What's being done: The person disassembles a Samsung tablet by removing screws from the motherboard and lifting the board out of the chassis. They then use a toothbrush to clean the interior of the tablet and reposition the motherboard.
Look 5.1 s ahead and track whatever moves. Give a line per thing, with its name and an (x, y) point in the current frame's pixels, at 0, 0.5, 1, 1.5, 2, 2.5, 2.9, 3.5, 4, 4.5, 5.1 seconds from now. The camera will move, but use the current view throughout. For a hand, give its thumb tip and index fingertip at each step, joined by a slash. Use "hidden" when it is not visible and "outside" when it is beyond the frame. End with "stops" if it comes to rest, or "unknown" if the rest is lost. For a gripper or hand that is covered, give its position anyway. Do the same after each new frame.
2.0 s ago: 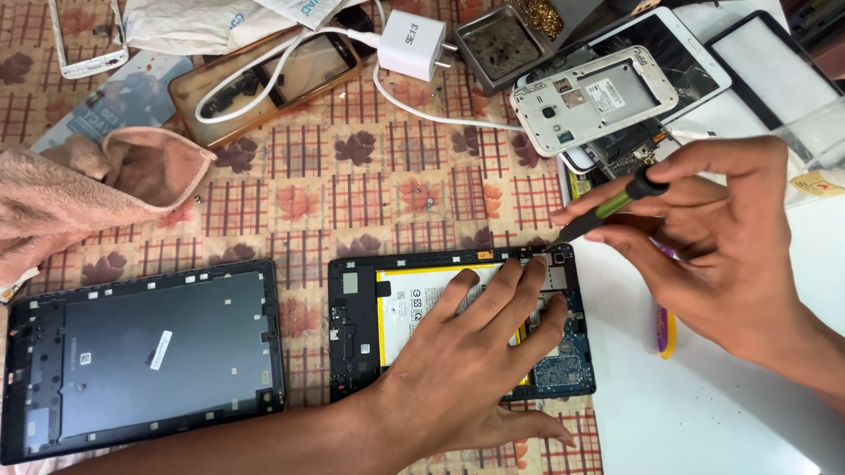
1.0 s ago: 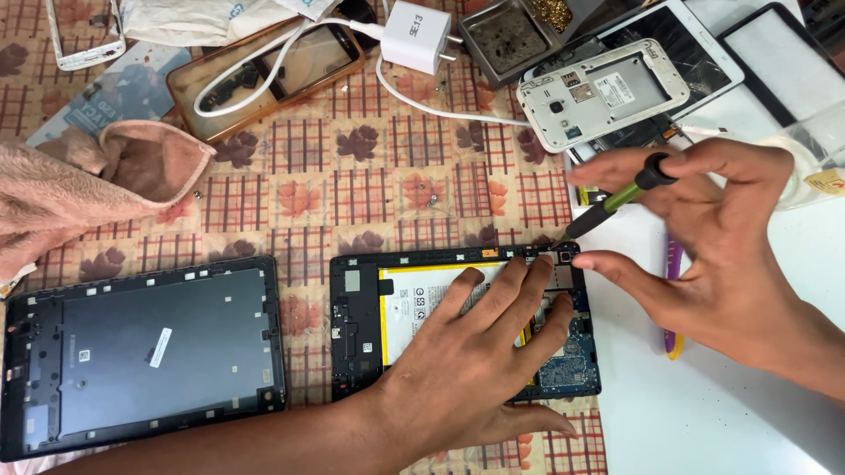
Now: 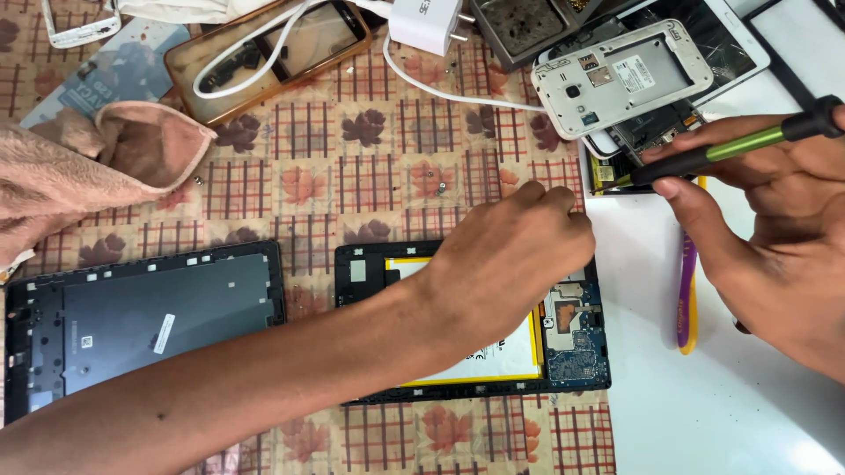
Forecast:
green and black screwdriver: (726, 150) (717, 155) (713, 156) (707, 158) (702, 160) (710, 160) (708, 158) (702, 162) (700, 162) (701, 163) (656, 186)
left hand: (519, 260)/(546, 244) (517, 241)/(533, 235) (513, 247)/(531, 224) (536, 216)/(554, 226) (531, 223)/(534, 231) (521, 216)/(537, 209) (529, 219)/(544, 203) (518, 223)/(544, 235) (513, 215)/(520, 210) (491, 224)/(534, 197) (476, 268)/(529, 249)
right hand: (672, 194)/(667, 159) (662, 194)/(674, 147) (659, 189)/(677, 138) (656, 183)/(683, 146) (660, 181)/(786, 101) (666, 183)/(787, 104) (664, 177)/(813, 98) (661, 192)/(828, 113) (658, 187)/(802, 101) (656, 193)/(835, 100) (627, 222)/(742, 152)

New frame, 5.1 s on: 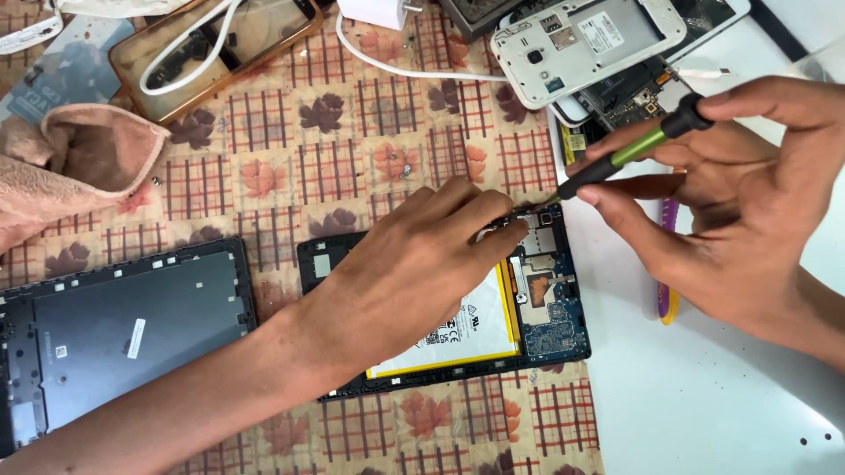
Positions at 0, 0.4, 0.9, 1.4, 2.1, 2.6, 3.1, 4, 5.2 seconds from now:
green and black screwdriver: (629, 153) (627, 156) (628, 159) (628, 161) (605, 174) (606, 149) (646, 136) (635, 139) (619, 173)
left hand: (456, 251)/(509, 228) (472, 253)/(509, 233) (464, 251)/(509, 234) (468, 250)/(514, 231) (467, 247)/(511, 231) (467, 250)/(512, 231) (450, 221)/(506, 207) (477, 237)/(514, 218) (322, 165)/(315, 171)
right hand: (604, 193)/(711, 109) (603, 194)/(705, 117) (606, 193)/(708, 105) (605, 195)/(711, 106) (592, 199)/(684, 120) (601, 192)/(659, 109) (616, 163)/(663, 88) (606, 172)/(683, 80) (603, 208)/(694, 124)

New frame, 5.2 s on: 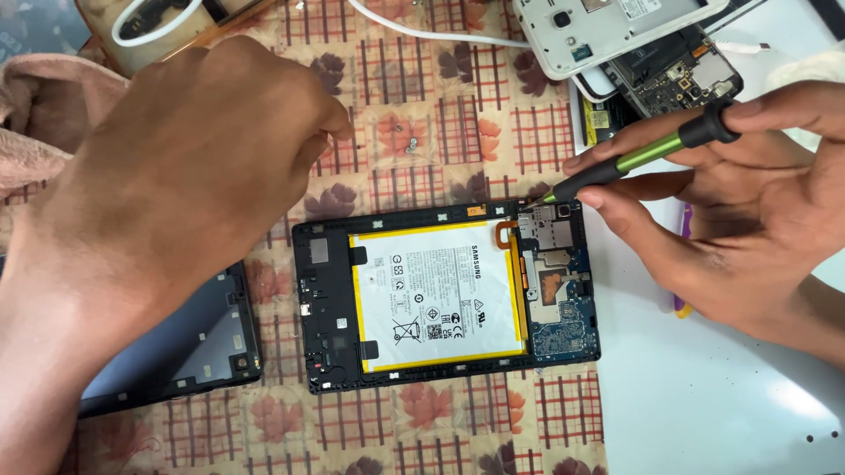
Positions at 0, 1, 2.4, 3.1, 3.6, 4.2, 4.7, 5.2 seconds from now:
green and black screwdriver: (640, 156) (602, 150) (608, 160) (585, 186) (594, 157) (591, 148) (597, 146) (598, 148)
left hand: (318, 135)/(310, 142) (265, 177)/(295, 139) (563, 390)/(545, 282) (548, 357)/(551, 282) (542, 334)/(551, 284) (538, 336)/(548, 285) (536, 339)/(544, 286) (547, 339)/(544, 289)
right hand: (617, 192)/(734, 104) (565, 205)/(664, 115) (600, 191)/(695, 110) (561, 225)/(653, 147) (595, 207)/(653, 131) (589, 205)/(649, 120) (588, 188)/(656, 104) (572, 217)/(670, 113)

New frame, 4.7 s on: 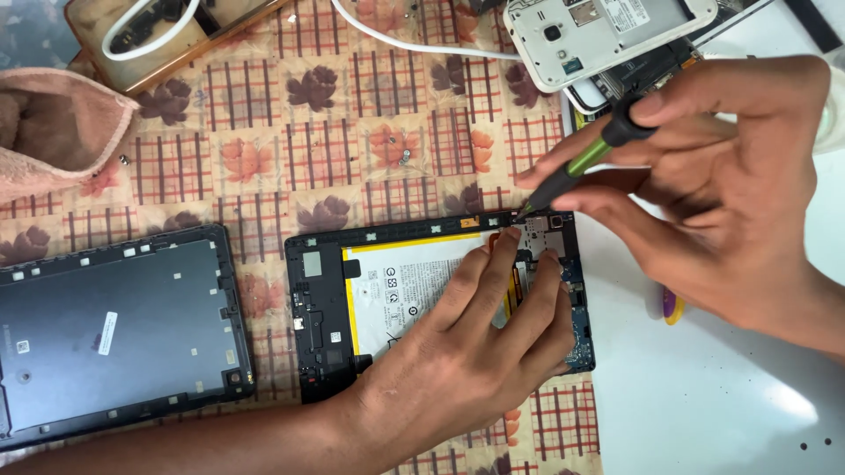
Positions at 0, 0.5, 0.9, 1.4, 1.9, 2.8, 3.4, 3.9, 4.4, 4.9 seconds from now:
green and black screwdriver: (588, 157) (589, 159) (589, 158) (608, 157) (596, 174) (605, 172) (678, 130) (703, 116) (674, 125) (639, 143)
left hand: (530, 347)/(538, 294) (542, 348)/(538, 297) (543, 346)/(537, 301) (549, 344)/(537, 298) (546, 350)/(536, 302) (525, 322)/(527, 298) (476, 216)/(491, 221) (468, 220)/(474, 228) (449, 221)/(483, 196) (451, 182)/(474, 183)
right hand: (580, 197)/(645, 116) (565, 225)/(659, 124) (577, 198)/(655, 113) (596, 197)/(690, 104) (559, 212)/(665, 111) (610, 203)/(674, 121) (640, 175)/(633, 123) (650, 161)/(644, 114) (641, 165)/(742, 70) (632, 182)/(734, 107)

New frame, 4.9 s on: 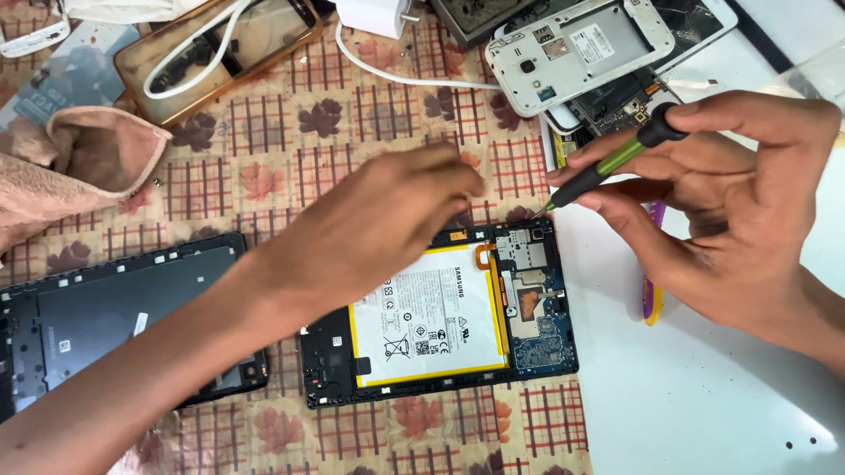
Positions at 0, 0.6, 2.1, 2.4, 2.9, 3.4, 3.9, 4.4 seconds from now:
green and black screwdriver: (617, 160) (614, 167) (577, 242) (581, 219) (613, 193) (664, 135) (646, 140) (639, 128)
left hand: (449, 199)/(471, 200) (402, 155)/(445, 148) (425, 316)/(476, 291) (432, 322)/(476, 291) (489, 348)/(494, 266) (519, 291)/(545, 226) (517, 300)/(504, 254) (517, 334)/(499, 220)
right hand: (615, 195)/(694, 126) (617, 199)/(686, 123) (567, 275)/(621, 178) (580, 247)/(630, 151) (597, 219)/(679, 118) (625, 167)/(639, 119) (620, 173)/(715, 74) (620, 161)/(697, 61)

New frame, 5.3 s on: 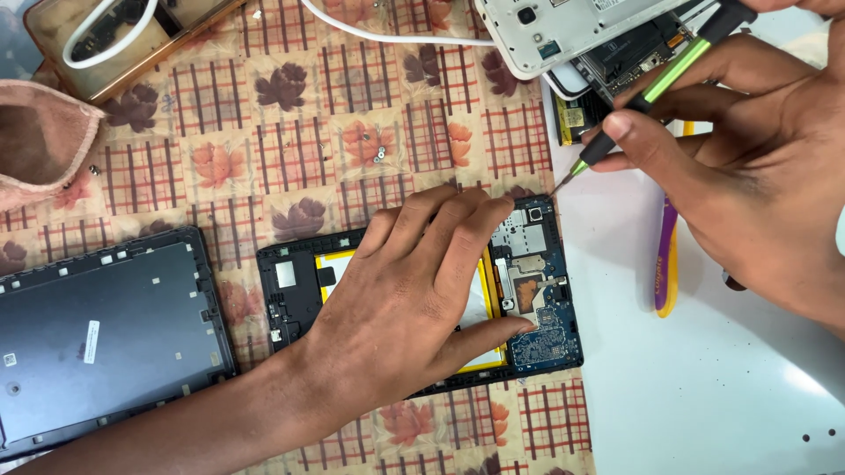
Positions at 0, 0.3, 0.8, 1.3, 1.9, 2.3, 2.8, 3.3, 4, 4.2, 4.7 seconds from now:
green and black screwdriver: (660, 86) (653, 81) (644, 85) (597, 100) (580, 91) (569, 116) (561, 195) (537, 220) (712, 160) (738, 155) (622, 151)
silver metal shield bracket: (522, 236) (522, 236) (522, 236) (522, 236) (522, 236) (522, 236) (522, 236) (522, 236) (522, 236) (528, 237) (426, 142)
left hand: (526, 332)/(497, 198) (528, 331)/(500, 200) (529, 324)/(505, 196) (536, 327)/(500, 201) (545, 328)/(510, 204) (547, 331)/(502, 197) (545, 345)/(490, 219) (547, 349)/(479, 221) (539, 332)/(499, 206) (539, 349)/(493, 202) (446, 267)/(407, 114)
right hand: (626, 130)/(632, 91) (629, 122)/(630, 100) (626, 106)/(617, 97) (597, 125)/(680, 32) (577, 116)/(627, 12) (563, 133)/(611, 34) (555, 222)/(595, 155) (554, 238)/(538, 212) (652, 175)/(659, 141) (723, 167)/(708, 135) (613, 181)/(676, 55)

